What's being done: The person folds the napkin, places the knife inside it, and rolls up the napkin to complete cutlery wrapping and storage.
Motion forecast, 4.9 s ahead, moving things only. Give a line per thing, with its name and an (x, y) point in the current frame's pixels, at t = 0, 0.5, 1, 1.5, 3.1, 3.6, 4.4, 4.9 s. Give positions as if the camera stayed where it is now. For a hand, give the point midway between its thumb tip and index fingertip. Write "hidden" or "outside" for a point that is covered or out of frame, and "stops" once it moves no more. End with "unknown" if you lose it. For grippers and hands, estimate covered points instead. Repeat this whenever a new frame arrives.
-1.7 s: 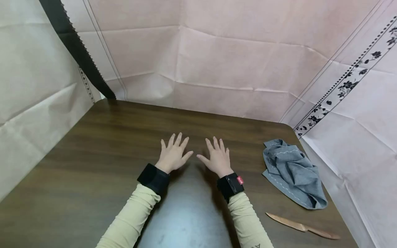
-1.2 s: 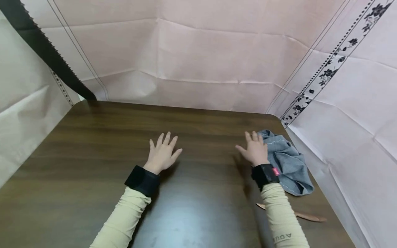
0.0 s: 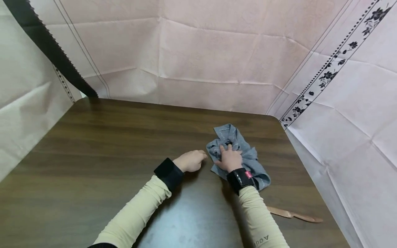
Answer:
gray cloth napkin with white stitching: (241, 156) (214, 154) (204, 161) (210, 159) (204, 152) (198, 148) (195, 150) (190, 167)
left hand: (203, 160) (197, 164) (185, 160) (177, 156) (138, 145) (119, 142) (164, 153) (157, 142)
right hand: (216, 153) (205, 152) (209, 173) (241, 154) (257, 153) (265, 165) (191, 189) (178, 233)

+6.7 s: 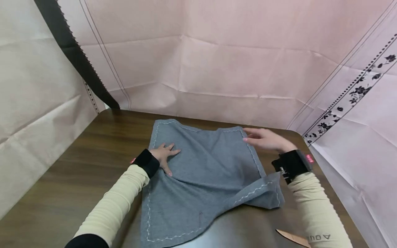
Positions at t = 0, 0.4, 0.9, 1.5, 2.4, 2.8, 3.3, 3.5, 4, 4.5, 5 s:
gray cloth napkin with white stitching: (206, 174) (205, 174) (203, 173) (203, 172) (205, 177) (205, 178) (205, 181) stops
left hand: (174, 162) (174, 162) (172, 160) (172, 159) (172, 161) (162, 186) (164, 193) (176, 204) (170, 218) (122, 238) (124, 227)
right hand: (240, 138) (241, 147) (240, 156) (240, 152) (255, 213) (250, 188) (242, 193) (223, 213) (223, 227) (232, 230) (175, 227)

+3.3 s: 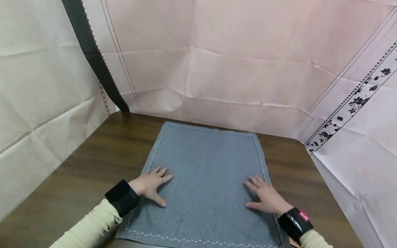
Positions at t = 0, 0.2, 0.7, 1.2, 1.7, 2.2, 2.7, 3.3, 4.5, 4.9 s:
gray cloth napkin with white stitching: (207, 180) (207, 181) (207, 182) (207, 182) (207, 182) (207, 181) (212, 181) (215, 176) (227, 164) (230, 164)
left hand: (169, 190) (179, 200) (174, 212) (130, 227) (133, 217) (153, 196) (167, 208) (180, 201) (200, 187) unknown
right hand: (242, 194) (224, 210) (223, 223) (231, 226) (178, 220) (155, 206) (190, 181) (220, 163) (247, 140) (255, 136)

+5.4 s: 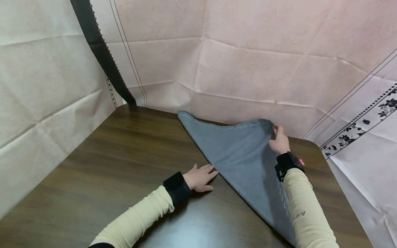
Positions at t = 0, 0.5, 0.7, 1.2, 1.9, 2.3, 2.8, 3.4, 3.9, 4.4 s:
gray cloth napkin with white stitching: (242, 163) (242, 161) (240, 162) (232, 161) (209, 167) (211, 172) (210, 173) (205, 174) (207, 177) (209, 179)
right hand: (274, 133) (253, 162) (248, 171) (242, 175) (231, 179) (247, 197) (285, 208) (283, 216) (289, 227) (274, 223)

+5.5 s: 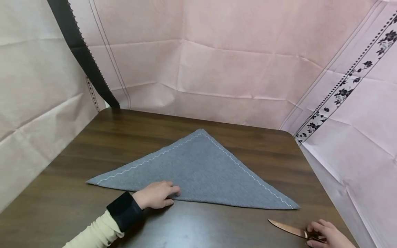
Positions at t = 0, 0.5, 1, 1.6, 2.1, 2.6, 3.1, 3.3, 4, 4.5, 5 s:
copper-colored knife: (303, 234) (300, 231) (282, 215) (251, 189) (212, 178) (194, 180) (185, 186) (187, 187) (188, 188) stops
left hand: (174, 200) (175, 200) (174, 200) (170, 193) (158, 187) (151, 183) (150, 183) (150, 184) (147, 182) (98, 175) (96, 179)

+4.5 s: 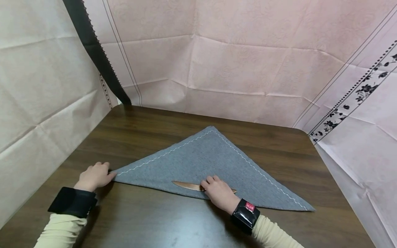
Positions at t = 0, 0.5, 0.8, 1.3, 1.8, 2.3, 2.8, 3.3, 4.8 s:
gray cloth napkin with white stitching: (208, 167) (208, 167) (208, 167) (214, 167) (214, 167) (215, 167) (216, 165) (219, 167) (220, 171)
left hand: (111, 170) (110, 175) (131, 166) (174, 176) (182, 171) (183, 176) (176, 177) (175, 183) (190, 155)
right hand: (203, 189) (202, 190) (201, 189) (178, 177) (176, 176) (179, 182) (197, 176) (226, 177) (237, 204)

